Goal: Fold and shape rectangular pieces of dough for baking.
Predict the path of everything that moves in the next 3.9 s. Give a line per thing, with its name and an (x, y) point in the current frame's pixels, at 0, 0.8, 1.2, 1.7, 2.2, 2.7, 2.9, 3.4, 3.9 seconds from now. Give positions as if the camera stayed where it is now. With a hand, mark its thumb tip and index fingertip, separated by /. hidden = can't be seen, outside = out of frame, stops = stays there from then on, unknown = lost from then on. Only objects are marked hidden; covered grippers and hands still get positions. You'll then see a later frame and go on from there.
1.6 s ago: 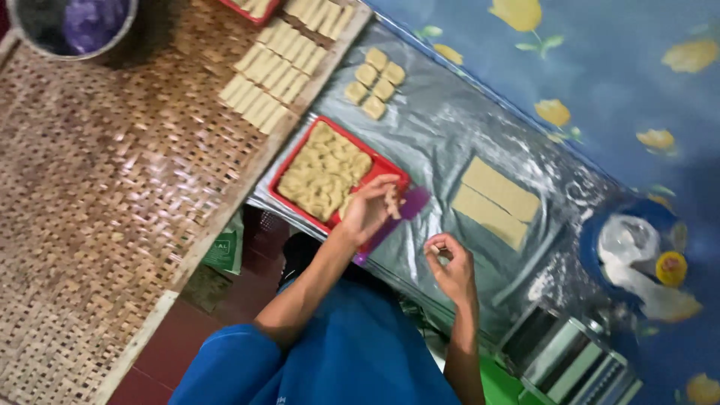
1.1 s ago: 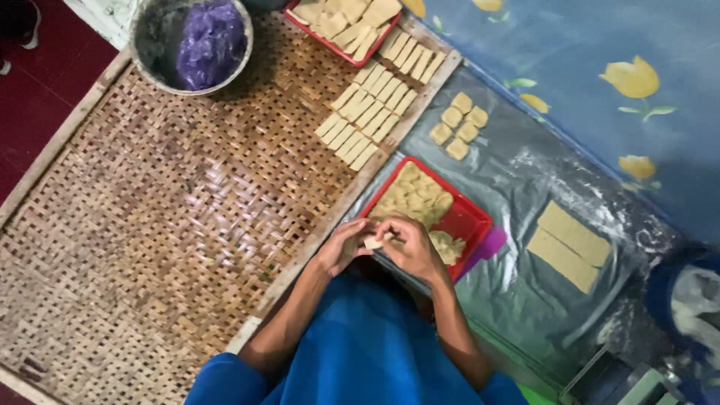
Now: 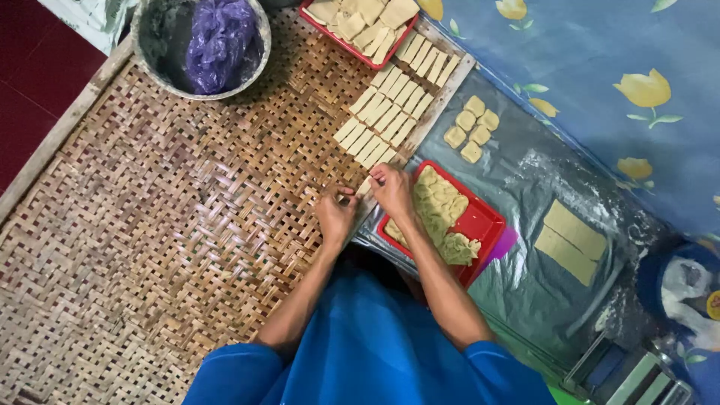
thin dough strip: hidden hidden (342, 212) (354, 205) (358, 185) stops
left hand: (361, 198)/(355, 194) (361, 202)/(351, 198) (326, 168)/(369, 181) (340, 170)/(377, 181) (351, 192)/(350, 192) (348, 197)/(348, 194) (346, 197)/(345, 194) (345, 195)/(345, 196) (339, 194)/(341, 190)
right hand: (371, 182)/(371, 177) (376, 183)/(373, 182) (389, 185)/(387, 176) (369, 199)/(367, 192) (369, 182)/(366, 177) (365, 176)/(364, 173) (367, 176)/(365, 173) (377, 173)/(375, 169) (435, 218)/(437, 209)

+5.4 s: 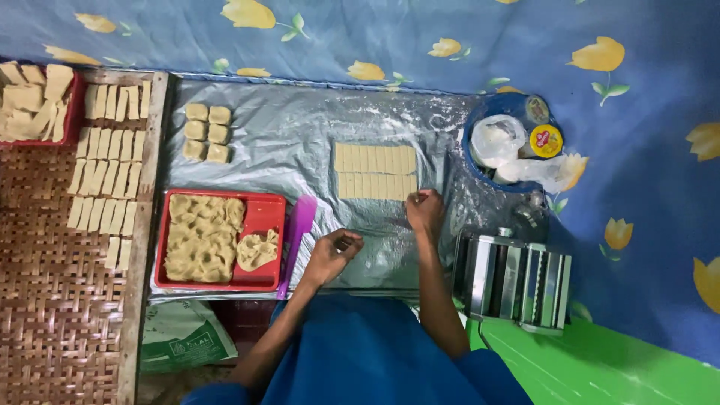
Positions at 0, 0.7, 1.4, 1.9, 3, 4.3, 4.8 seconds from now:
thin dough strip: (412, 186) (418, 188) (420, 193) (377, 214) (149, 258) (139, 245) (143, 246)
thin dough strip: (405, 187) (405, 187) (413, 192) (365, 215) (97, 290) (96, 273) (102, 272)
left hand: (360, 246)/(360, 241) (370, 242)/(371, 235) (367, 245)/(370, 237) (354, 217)/(383, 229) (113, 277)/(120, 278) (111, 266)/(107, 267) (118, 266)/(114, 267)
right hand: (412, 197)/(417, 195) (419, 195)/(422, 198) (418, 194)/(425, 190) (375, 222)/(380, 210) (143, 252)/(146, 247) (118, 242)/(113, 239) (116, 243)/(112, 242)

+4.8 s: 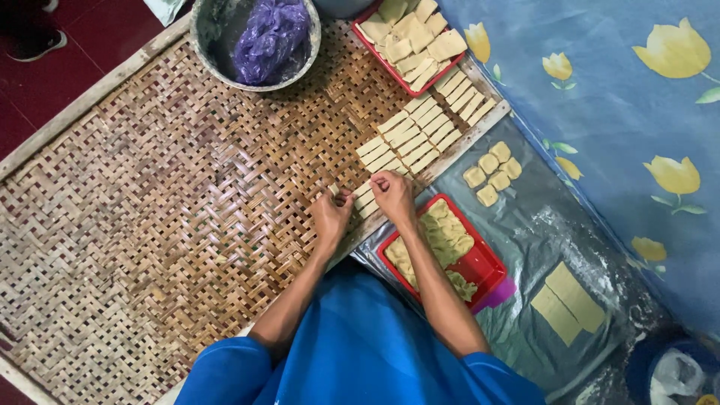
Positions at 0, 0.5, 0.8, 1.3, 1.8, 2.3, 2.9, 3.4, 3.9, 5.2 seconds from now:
thin dough strip: (334, 189) (334, 190) (333, 189) (330, 188) (342, 201) (355, 190) (353, 181) stops
left hand: (355, 199)/(350, 197) (355, 202)/(349, 199) (357, 199)/(350, 198) (355, 199)/(349, 197) (346, 212)/(366, 202) (347, 191)/(353, 187) (346, 191)/(343, 184) (351, 188)/(344, 184) (369, 177)/(362, 170) (479, 369)/(478, 362)
right hand: (372, 185)/(372, 182) (390, 184)/(388, 178) (373, 188)/(373, 184) (371, 185)/(373, 183) (370, 185)/(364, 176) (362, 189)/(361, 183) (365, 179)/(364, 172) (403, 227)/(406, 218) (414, 278)/(417, 272) (544, 323)/(547, 325)

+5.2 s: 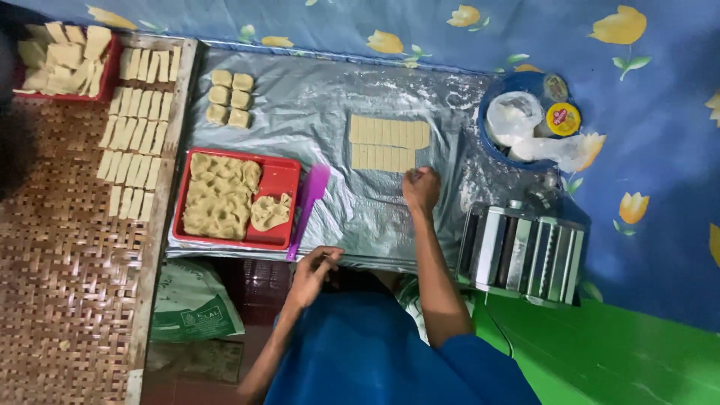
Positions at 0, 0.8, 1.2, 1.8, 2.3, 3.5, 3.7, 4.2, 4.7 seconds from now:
thin dough strip: (411, 161) (413, 164) (412, 166) (351, 203) (198, 229) (114, 200) stops
thin dough strip: (403, 160) (403, 160) (406, 165) (342, 211) (187, 243) hidden hidden hidden hidden
left hand: (337, 256)/(341, 252) (351, 263)/(351, 254) (355, 265)/(356, 255) (326, 225)/(351, 232) (171, 222)/(197, 218) (111, 223)/(110, 215) (110, 223)/(109, 213) (106, 210)/(101, 202) (110, 208)/(107, 204)
right hand: (408, 173)/(416, 172) (416, 167)/(416, 168) (411, 168)/(417, 164) (349, 213)/(354, 200) (207, 241)/(212, 228) (127, 190)/(119, 188) (128, 190)/(120, 189) (128, 197)/(120, 192) (134, 194)/(126, 191)

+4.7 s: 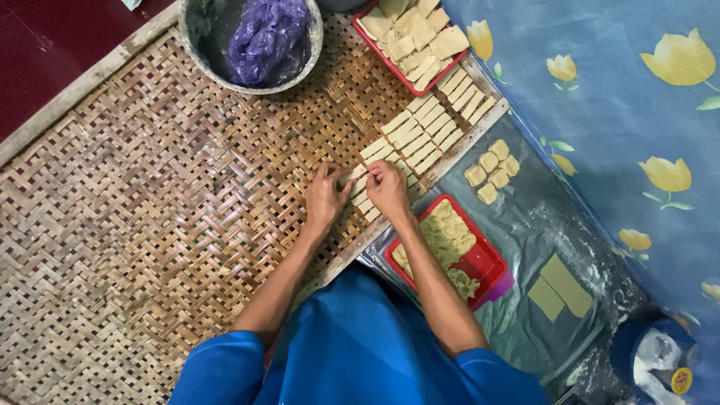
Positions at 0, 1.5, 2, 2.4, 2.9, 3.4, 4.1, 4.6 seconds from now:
thin dough strip: hidden (354, 189) (352, 175) (351, 162) stops
left hand: (354, 182)/(351, 174) (347, 177)/(353, 156) (348, 181)/(348, 171) (337, 176)/(343, 169) (340, 177)/(343, 171) (344, 175)/(346, 170) (345, 171)/(346, 165) (387, 252)/(396, 245)
right hand: (370, 178)/(368, 171) (361, 185)/(358, 173) (362, 172)/(359, 165) (361, 163)/(358, 154) (359, 161)/(358, 158) (386, 179)/(384, 172) (410, 241)/(409, 231) (480, 280)/(482, 272)

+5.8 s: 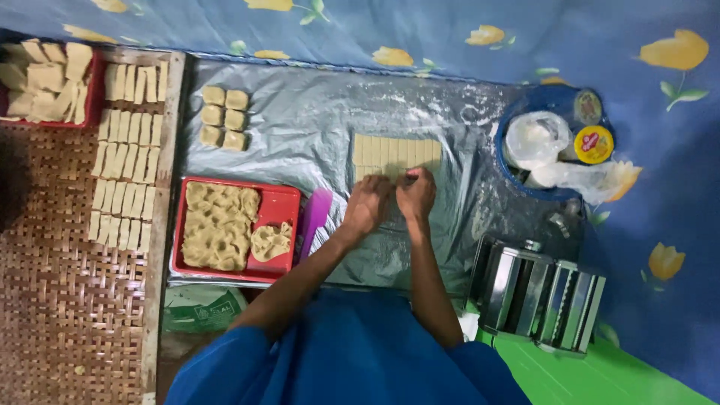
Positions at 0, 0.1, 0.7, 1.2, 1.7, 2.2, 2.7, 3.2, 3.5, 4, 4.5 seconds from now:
thin dough strip: (393, 177) hidden hidden hidden hidden (222, 275) (96, 192) (109, 155) (108, 157) (106, 157) (59, 160)
thin dough strip: hidden hidden hidden hidden hidden hidden (87, 220) hidden hidden hidden (80, 191)
left hand: (390, 197)/(394, 187) (391, 191)/(394, 180) (398, 173)/(397, 167) (393, 193)/(395, 190) (276, 214)/(288, 212) (216, 265)/(235, 254) (97, 213)/(93, 207) (108, 172)/(110, 169) (106, 172)/(108, 171) (106, 172)/(105, 174) (28, 179)/(70, 169)
right hand: (404, 178)/(408, 175) (402, 176)/(408, 173) (413, 196)/(417, 193) (413, 208)/(417, 205) (371, 230)/(372, 224) (212, 284)/(210, 275) (111, 188)/(105, 174) (119, 145)/(120, 136) (119, 145)/(120, 136) (122, 143)/(119, 136) (92, 171)/(89, 163)

